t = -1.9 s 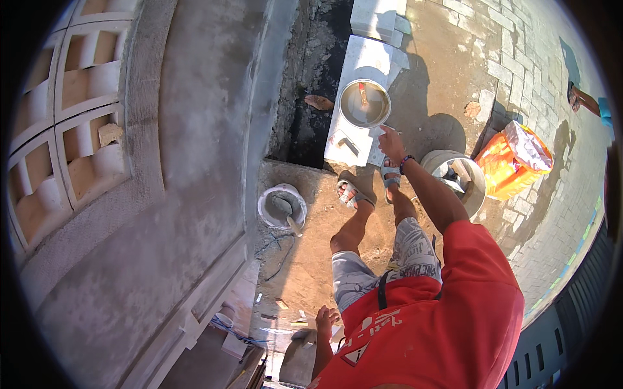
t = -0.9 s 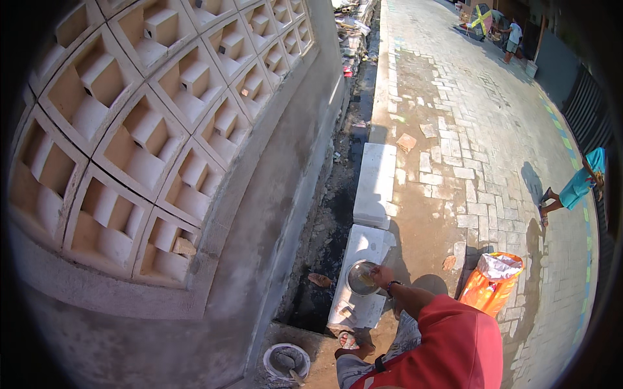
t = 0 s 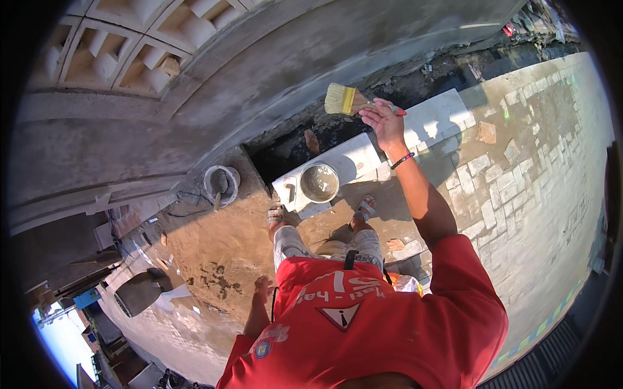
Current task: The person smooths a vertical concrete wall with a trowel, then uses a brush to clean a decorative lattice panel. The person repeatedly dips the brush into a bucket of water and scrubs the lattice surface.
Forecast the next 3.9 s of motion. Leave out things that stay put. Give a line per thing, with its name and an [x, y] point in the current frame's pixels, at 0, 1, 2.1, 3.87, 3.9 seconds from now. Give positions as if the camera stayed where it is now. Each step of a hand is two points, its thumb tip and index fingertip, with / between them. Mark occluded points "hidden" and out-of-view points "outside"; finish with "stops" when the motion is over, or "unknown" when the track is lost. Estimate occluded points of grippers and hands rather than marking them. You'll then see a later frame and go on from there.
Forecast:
paintbrush with yellow bristles and red-tipped handle: [358, 102] outside hidden hidden hidden
left hand: [267, 275]/[267, 274] [206, 132]/[195, 127] [81, 76]/[62, 97] [79, 80]/[62, 100] [78, 82]/[62, 102]
right hand: [380, 103]/[375, 100] outside unknown

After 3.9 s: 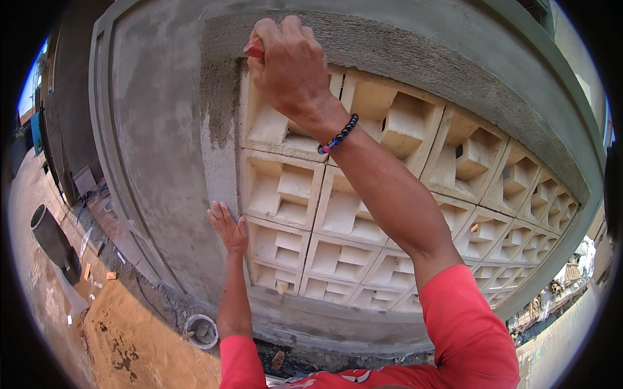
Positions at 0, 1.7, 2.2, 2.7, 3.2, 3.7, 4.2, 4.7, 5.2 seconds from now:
paintbrush with yellow bristles and red-tipped handle: [255, 49] [562, 159] [511, 246] [429, 320] [357, 357] [358, 357] [294, 370] [308, 329] [256, 7]
small white water bucket with handle: outside outside outside outside outside outside [295, 373] [303, 342] [286, 354]
left hand: [242, 217]/[221, 204] [288, 380]/[282, 379] [297, 387]/[293, 388] outside outside outside [289, 388]/[276, 379] [295, 359]/[280, 346] [277, 372]/[259, 357]
right hand: [271, 47]/[277, 38] [572, 166]/[572, 161] unknown

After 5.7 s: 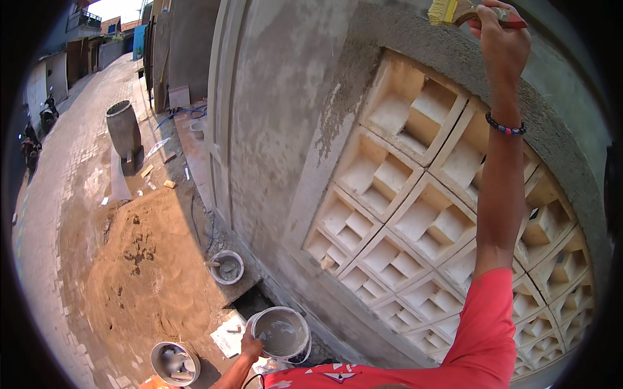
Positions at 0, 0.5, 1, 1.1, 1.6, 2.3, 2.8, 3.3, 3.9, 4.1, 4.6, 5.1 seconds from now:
paintbrush with yellow bristles and red-tipped handle: [463, 13] [437, 13] [354, 272] [323, 305] [398, 231] hidden [527, 108] hidden [387, 351] [476, 320] hidden [593, 261]
small white water bucket with handle: [280, 334] [283, 332] [301, 319] [308, 316] [310, 313] [300, 323] [312, 325] [330, 338] [365, 348] [361, 347] [353, 351] [347, 346]
left hand: [259, 341]/[253, 321] [261, 339]/[254, 321] [278, 324]/[280, 303] [285, 323]/[287, 302] [289, 320]/[289, 299] [281, 327]/[285, 308] [296, 330]/[302, 311] [318, 344]/[323, 329] [355, 352]/[361, 339] [352, 353]/[358, 337] [344, 358]/[350, 342] [342, 354]/[348, 340]
right hand: [483, 5]/[478, 1] outside [366, 273]/[365, 267] [329, 302]/[327, 296] [415, 238]/[414, 230] unknown

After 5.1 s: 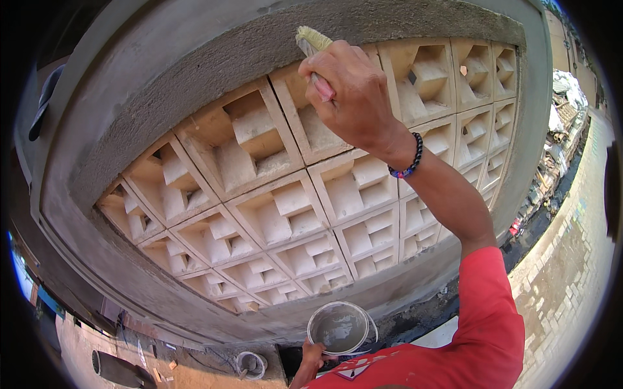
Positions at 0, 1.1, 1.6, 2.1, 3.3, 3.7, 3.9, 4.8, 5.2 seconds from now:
paintbrush with yellow bristles and red-tipped handle: [314, 56] [406, 23] [518, 25] [370, 183] [442, 20] [509, 22] [516, 28] [421, 275] [497, 26]
small white water bucket with handle: [339, 329] [368, 312] [368, 312] [358, 316] [352, 326] [374, 315] [379, 314] [415, 284] [414, 289]
left hand: [324, 346]/[319, 333] [352, 332]/[345, 316] [354, 331]/[347, 317] [344, 335]/[337, 321] [342, 343]/[331, 331] [361, 336]/[353, 324] [368, 334]/[360, 320] [401, 302]/[396, 288] [401, 308]/[394, 293]
right hand: [327, 76]/[323, 72] [448, 28]/[441, 21] [520, 19]/[519, 20] [398, 194]/[396, 188] [486, 27]/[477, 17] [524, 20]/[523, 17] [519, 26]/[519, 22] [420, 271]/[415, 267] [523, 37]/[518, 30]

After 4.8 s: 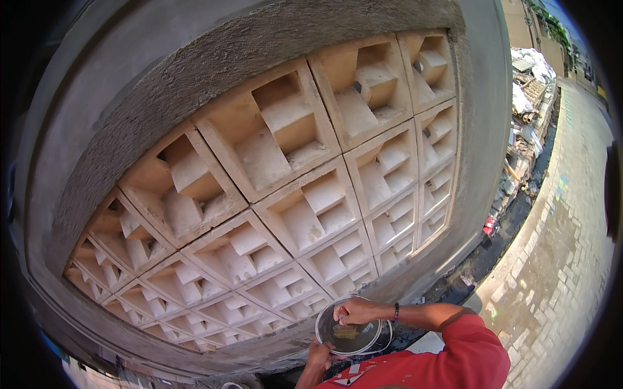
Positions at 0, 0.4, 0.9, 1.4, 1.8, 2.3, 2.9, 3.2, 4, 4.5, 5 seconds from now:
paintbrush with yellow bristles and red-tipped handle: [344, 325] [391, 7] [468, 6] [352, 255] [362, 305] [488, 10] [474, 15] [434, 21] [366, 294] [477, 44] [482, 79]
small white water bucket with handle: [349, 327] [348, 332] [339, 338] [350, 328] [364, 317] [350, 325] [344, 331] [347, 332] [366, 318] [358, 329] [348, 332]
left hand: [333, 347]/[329, 332] [332, 353]/[327, 337] [326, 360]/[321, 346] [332, 346]/[327, 332] [346, 334]/[341, 315] [332, 346]/[328, 330] [332, 346]/[328, 331] [331, 348]/[327, 334] [346, 336]/[342, 320] [340, 347]/[334, 332] [331, 351]/[325, 334]
right hand: [341, 321]/[337, 317] [437, 10]/[428, 1] [470, 1]/outside [369, 259]/[363, 253] [362, 298]/[359, 293] [488, 14]/[486, 13] [477, 14]/[475, 12] [435, 33]/[436, 27] [373, 282]/[370, 278] [498, 55]/[495, 56] [494, 70]/[493, 71]

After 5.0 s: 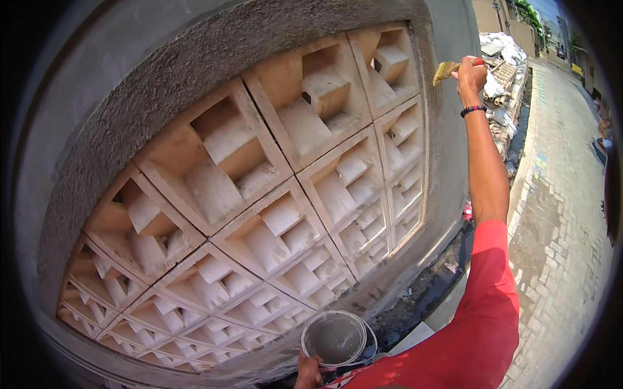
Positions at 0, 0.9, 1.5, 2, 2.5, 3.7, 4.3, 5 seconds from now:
paintbrush with yellow bristles and red-tipped handle: [453, 68] [366, 300] [410, 222] [431, 80] [461, 28] [247, 51] [388, 3] [296, 358]
small white water bucket with handle: [334, 339] [356, 325] [365, 320] [356, 332] [344, 335] hidden [331, 341] [309, 349]
left hand: [320, 359]/[312, 343] [337, 344]/[334, 328] [346, 338]/[340, 320] [337, 350]/[333, 334] [327, 353]/[320, 338] unknown
right hand: [465, 58]/[465, 59] [382, 290]/[381, 285] [434, 217]/[434, 211] [441, 98]/[443, 93] [472, 37]/[472, 31] [270, 53]/[260, 44] [398, 3]/outside [297, 363]/[293, 361]

